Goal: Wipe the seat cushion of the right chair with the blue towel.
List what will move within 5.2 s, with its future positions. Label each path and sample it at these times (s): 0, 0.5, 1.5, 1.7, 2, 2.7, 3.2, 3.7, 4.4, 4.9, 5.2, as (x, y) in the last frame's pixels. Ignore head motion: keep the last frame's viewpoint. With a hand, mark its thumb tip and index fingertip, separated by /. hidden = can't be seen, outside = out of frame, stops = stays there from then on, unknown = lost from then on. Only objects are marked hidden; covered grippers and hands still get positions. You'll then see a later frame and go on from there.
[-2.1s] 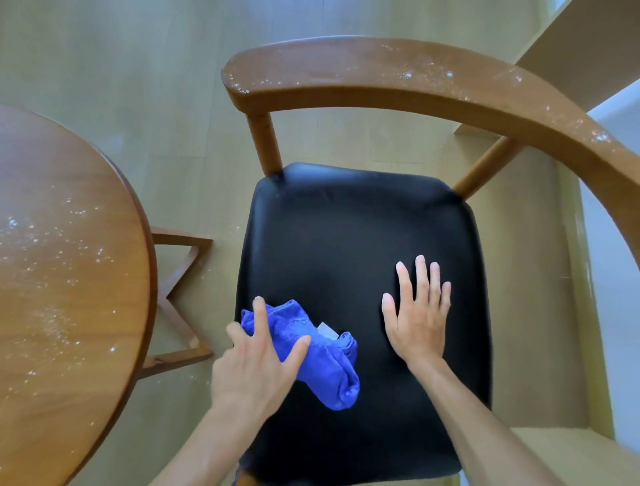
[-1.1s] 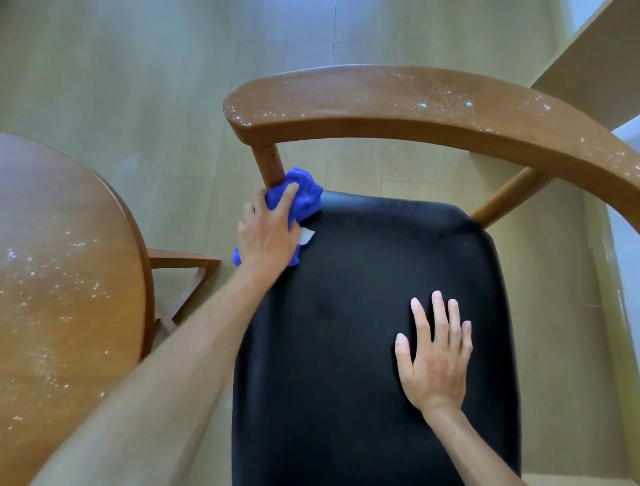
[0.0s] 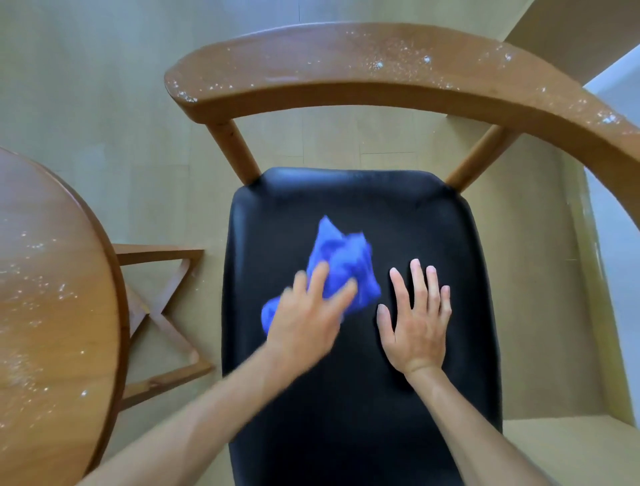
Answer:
blue towel: (335, 269) (304, 226) (340, 197) (356, 270) (389, 373) (399, 218) (387, 452) (392, 433) hidden hidden hidden
left hand: (328, 315)/(345, 284) (290, 249)/(312, 221) (326, 220)/(341, 187) (343, 313)/(365, 282) (389, 419)/(412, 373) (302, 293)/(292, 244) (303, 293)/(293, 242) (308, 361)/(349, 340) unknown
right hand: (386, 302)/(400, 269) (387, 301)/(400, 269) (388, 301)/(399, 269) (405, 303)/(398, 272) (403, 300)/(394, 274) (391, 224)/(386, 191) (405, 454)/(367, 450) (374, 449)/(405, 375) unknown

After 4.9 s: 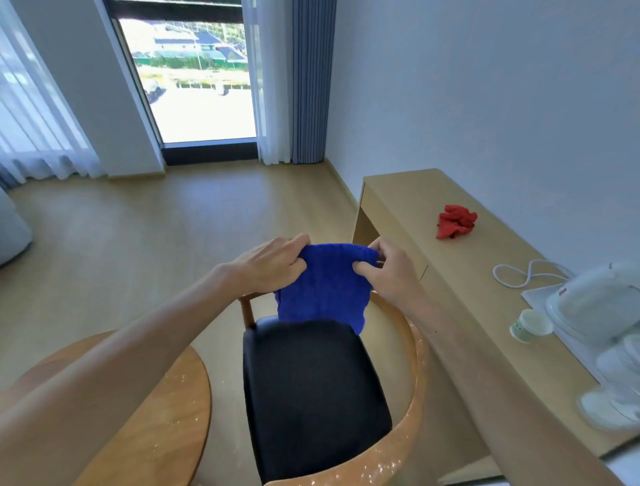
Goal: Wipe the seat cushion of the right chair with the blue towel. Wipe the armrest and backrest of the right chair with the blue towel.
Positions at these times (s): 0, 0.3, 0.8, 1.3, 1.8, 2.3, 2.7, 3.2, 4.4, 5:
blue towel: (324, 285) (346, 313) (350, 366) (314, 467) outside (339, 470) (337, 470) (404, 390) (408, 363) (413, 334)
left hand: (303, 257)/(302, 262) (325, 272)/(321, 272) (345, 350)/(339, 313) (296, 433)/(299, 417) (241, 473)/(240, 463) (272, 468)/(265, 466) (284, 464)/(276, 461) (331, 447)/(318, 443) (333, 449)/(317, 433) (425, 362)/(438, 349)
right hand: (355, 264)/(365, 263) (357, 293)/(365, 285) (361, 338)/(352, 310) (312, 451)/(316, 402) outside/(271, 454) (339, 484)/(335, 457) (318, 482)/(324, 458) (406, 403)/(400, 388) (414, 374)/(412, 350) (426, 349)/(439, 328)

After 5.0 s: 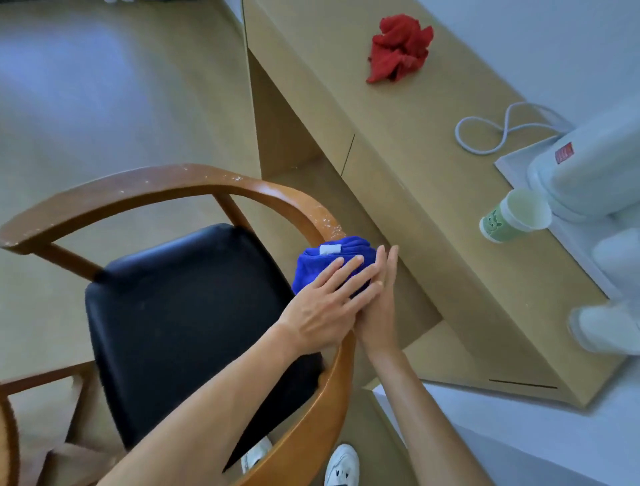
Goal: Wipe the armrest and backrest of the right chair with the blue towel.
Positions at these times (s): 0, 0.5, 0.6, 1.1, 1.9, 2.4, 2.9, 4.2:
blue towel: (332, 263) (334, 249) (331, 221) (298, 190) (255, 192) (310, 208) (229, 178) (133, 181)
left hand: (352, 307)/(372, 281) (362, 272)/(365, 269) (347, 235)/(358, 232) (314, 196)/(322, 192) (280, 173)/(286, 178) (332, 210)/(337, 210) (247, 175)/(248, 175) (138, 168)/(137, 166)
right hand: (354, 280)/(373, 245) (335, 292)/(352, 286) (334, 288)/(355, 287) (334, 289)/(356, 290) (335, 286)/(354, 286) (341, 259)/(357, 252) (259, 168)/(279, 171) (253, 198)/(270, 190)

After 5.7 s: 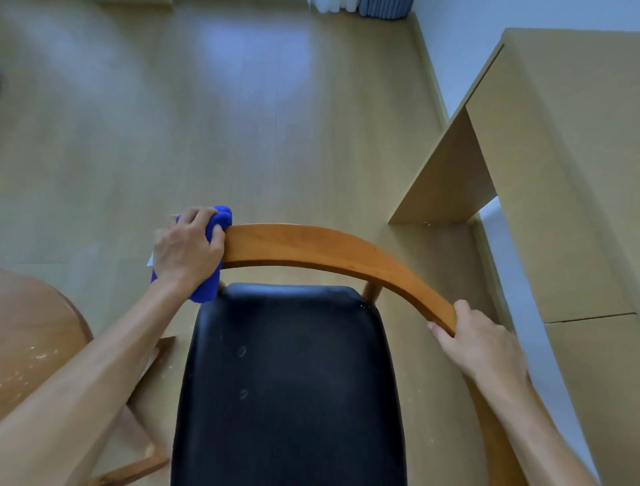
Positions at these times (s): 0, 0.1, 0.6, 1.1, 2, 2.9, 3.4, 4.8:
blue towel: (198, 251) (231, 245) (405, 293) (290, 238) (338, 249) (257, 362) (221, 450) (292, 334)
left hand: (215, 224)/(214, 214) (249, 222)/(247, 214) (435, 290)/(428, 282) (314, 220)/(306, 208) (198, 230)/(192, 216) (147, 323)/(142, 304) (174, 402)/(183, 384) (245, 353)/(245, 327)
right hand: (430, 316)/(457, 318) (430, 316)/(457, 318) (437, 320)/(463, 318) (417, 285)/(430, 276) (326, 252)/(339, 230) (245, 383)/(256, 348) (227, 473)/(210, 456) (290, 364)/(293, 334)

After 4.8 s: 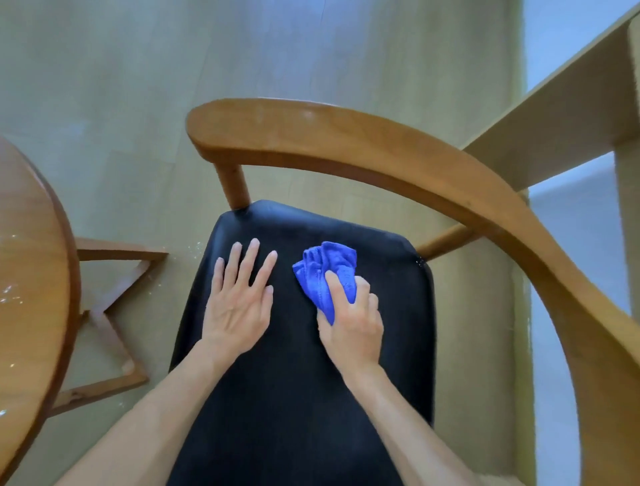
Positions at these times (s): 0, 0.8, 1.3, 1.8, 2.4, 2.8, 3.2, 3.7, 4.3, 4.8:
blue towel: (328, 279) (446, 351) (294, 262) (347, 295) (354, 257) outside (365, 271) (223, 441) (207, 366) (226, 394)
left hand: (267, 290)/(269, 259) (277, 285)/(272, 249) (265, 281)/(267, 250) (249, 288)/(263, 254) (235, 328)/(241, 295) (231, 352)/(238, 315) (227, 365)/(230, 331) (175, 378)/(212, 330) (157, 375)/(185, 331) (203, 380)/(189, 363)
right hand: (320, 313)/(330, 279) (446, 343)/(448, 339) (291, 305)/(302, 273) (343, 336)/(351, 299) (356, 277)/(361, 244) outside (367, 291)/(374, 259) (256, 435)/(231, 430) (239, 377)/(218, 359) (231, 402)/(229, 346)

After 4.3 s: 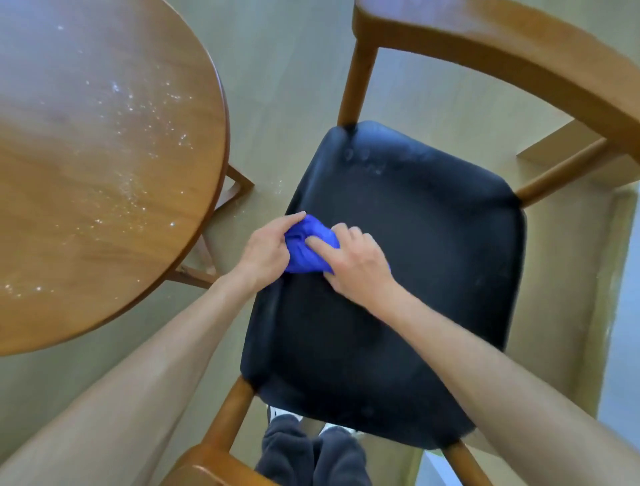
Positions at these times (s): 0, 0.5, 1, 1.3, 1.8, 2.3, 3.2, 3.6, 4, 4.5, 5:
blue towel: (310, 246) (330, 263) (354, 234) (412, 180) (294, 203) (346, 163) (342, 250) (440, 288) hidden hidden hidden
left hand: (274, 238)/(298, 211) (315, 244)/(300, 234) (382, 267)/(375, 236) (407, 221)/(420, 201) (293, 196)/(292, 179) (368, 178)/(365, 162) (348, 253)/(340, 197) (475, 265)/(459, 198) unknown
right hand: (335, 262)/(320, 241) (335, 268)/(340, 223) (420, 267)/(432, 241) (421, 269)/(432, 241) (419, 270)/(431, 241) (416, 270)/(430, 240) (412, 253)/(410, 229) (499, 295)/(506, 147) unknown

